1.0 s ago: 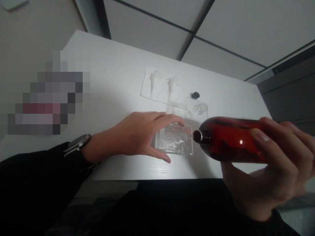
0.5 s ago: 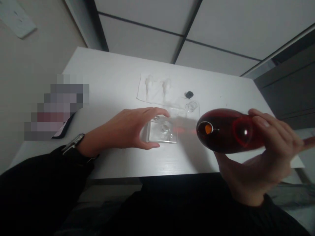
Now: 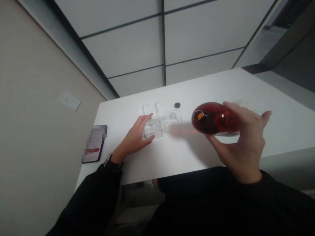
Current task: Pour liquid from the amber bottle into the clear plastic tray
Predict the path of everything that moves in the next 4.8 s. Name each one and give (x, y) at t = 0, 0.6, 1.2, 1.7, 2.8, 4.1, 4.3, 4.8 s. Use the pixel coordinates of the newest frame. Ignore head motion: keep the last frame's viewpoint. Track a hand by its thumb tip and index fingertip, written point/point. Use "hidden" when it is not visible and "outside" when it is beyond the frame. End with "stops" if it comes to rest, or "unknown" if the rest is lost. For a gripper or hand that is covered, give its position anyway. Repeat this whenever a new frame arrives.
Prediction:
amber bottle: (217, 119) (225, 120) (211, 103) (199, 105) (196, 112) stops
clear square plastic container: (153, 128) (164, 122) (151, 137) stops
left hand: (153, 135)/(154, 115) (170, 130)/(170, 108) (133, 101)/(132, 100) (147, 107)/(138, 117) (150, 108)/(141, 117) stops
right hand: (204, 130)/(225, 104) (216, 130)/(236, 107) (199, 116)/(218, 90) (191, 115)/(204, 93) (197, 119)/(185, 106) (197, 118)/(184, 110) (197, 118)/(184, 109) (199, 118)/(183, 109)

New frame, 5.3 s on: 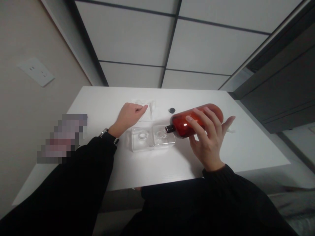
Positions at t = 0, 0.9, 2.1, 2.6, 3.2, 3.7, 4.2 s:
left hand: (146, 107)/(134, 113) (147, 107)/(134, 114) (147, 107)/(134, 114) (147, 107)/(134, 114) (150, 107)/(144, 118) (159, 124)/(160, 135) (155, 108)/(149, 121)

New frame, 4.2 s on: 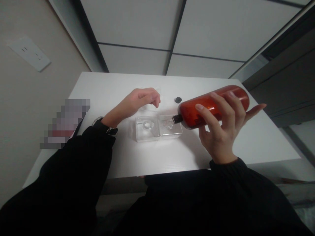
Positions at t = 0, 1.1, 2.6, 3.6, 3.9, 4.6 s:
amber bottle: (213, 107) (214, 104) (212, 98) (206, 102) (203, 111) (202, 114)
left hand: (162, 95)/(154, 110) (149, 98)/(148, 98) (146, 94)/(150, 96) (143, 92)/(147, 93) (142, 91)/(145, 91) (132, 93)/(138, 92)
right hand: (204, 119)/(193, 106) (203, 115)/(191, 106) (190, 112)/(184, 105) (199, 113)/(185, 103) (192, 120)/(212, 100) (193, 120)/(208, 106)

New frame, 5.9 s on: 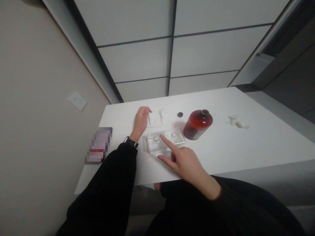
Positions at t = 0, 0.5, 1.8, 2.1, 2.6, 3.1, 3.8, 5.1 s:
white pump dispenser head: (150, 117) (150, 117) (150, 117) (150, 117) (150, 117) (150, 117) (150, 117) (148, 124)
crumpled white tissue: (237, 121) (237, 121) (242, 121) (247, 120) (242, 115) (240, 116) (251, 125) (251, 125)
left hand: (148, 106)/(151, 114) (146, 106)/(151, 113) (145, 107)/(148, 110) (146, 107)/(148, 110) (147, 107)/(148, 111) (146, 107)/(148, 111) (149, 115)/(149, 107) (153, 128)/(143, 120)
right hand: (159, 156)/(161, 136) (167, 150)/(165, 143) (237, 119)/(235, 120) (245, 119)/(242, 114) (242, 114)/(243, 108) (241, 117)/(240, 113) (227, 123)/(230, 111) (161, 148)/(163, 145)

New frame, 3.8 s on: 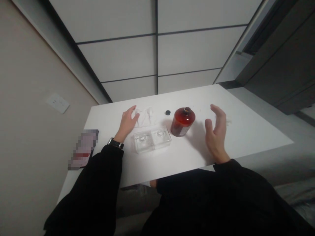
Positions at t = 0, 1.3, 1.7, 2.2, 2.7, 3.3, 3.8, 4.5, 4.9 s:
white pump dispenser head: (138, 115) (129, 126) (137, 131) (141, 136) (141, 137) stops
left hand: (137, 115)/(137, 108) (136, 129)/(126, 122) (143, 135)/(135, 128) (143, 142)/(137, 131) (147, 148)/(141, 125) (147, 148)/(131, 116) stops
right hand: (207, 120)/(210, 108) (147, 148)/(150, 145) (147, 148)/(151, 134) (147, 149)/(153, 145) (145, 151)/(150, 140) (145, 149)/(148, 139) (146, 149)/(150, 142) stops

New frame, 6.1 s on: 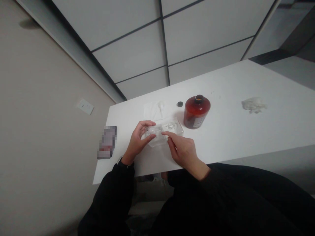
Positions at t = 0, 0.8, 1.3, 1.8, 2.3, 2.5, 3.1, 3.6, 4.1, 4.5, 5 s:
white pump dispenser head: (161, 106) (161, 106) (161, 106) (161, 106) (161, 106) (161, 106) (155, 95) (168, 126) (175, 127) stops
left hand: (156, 135)/(152, 126) (156, 135)/(157, 129) (157, 135)/(154, 131) (155, 135)/(158, 130) (148, 120)/(149, 110) (159, 102)/(158, 99) (160, 97)/(156, 91) (171, 127)/(169, 121) (174, 136)/(186, 111) (184, 135)/(193, 109) (182, 139)/(189, 106)
right hand: (168, 138)/(161, 133) (158, 146)/(162, 149) (159, 143)/(159, 131) (162, 143)/(167, 154) (165, 143)/(171, 156) (172, 141)/(172, 147) (167, 133)/(167, 120) (166, 135)/(168, 124) (166, 136)/(175, 119) stops

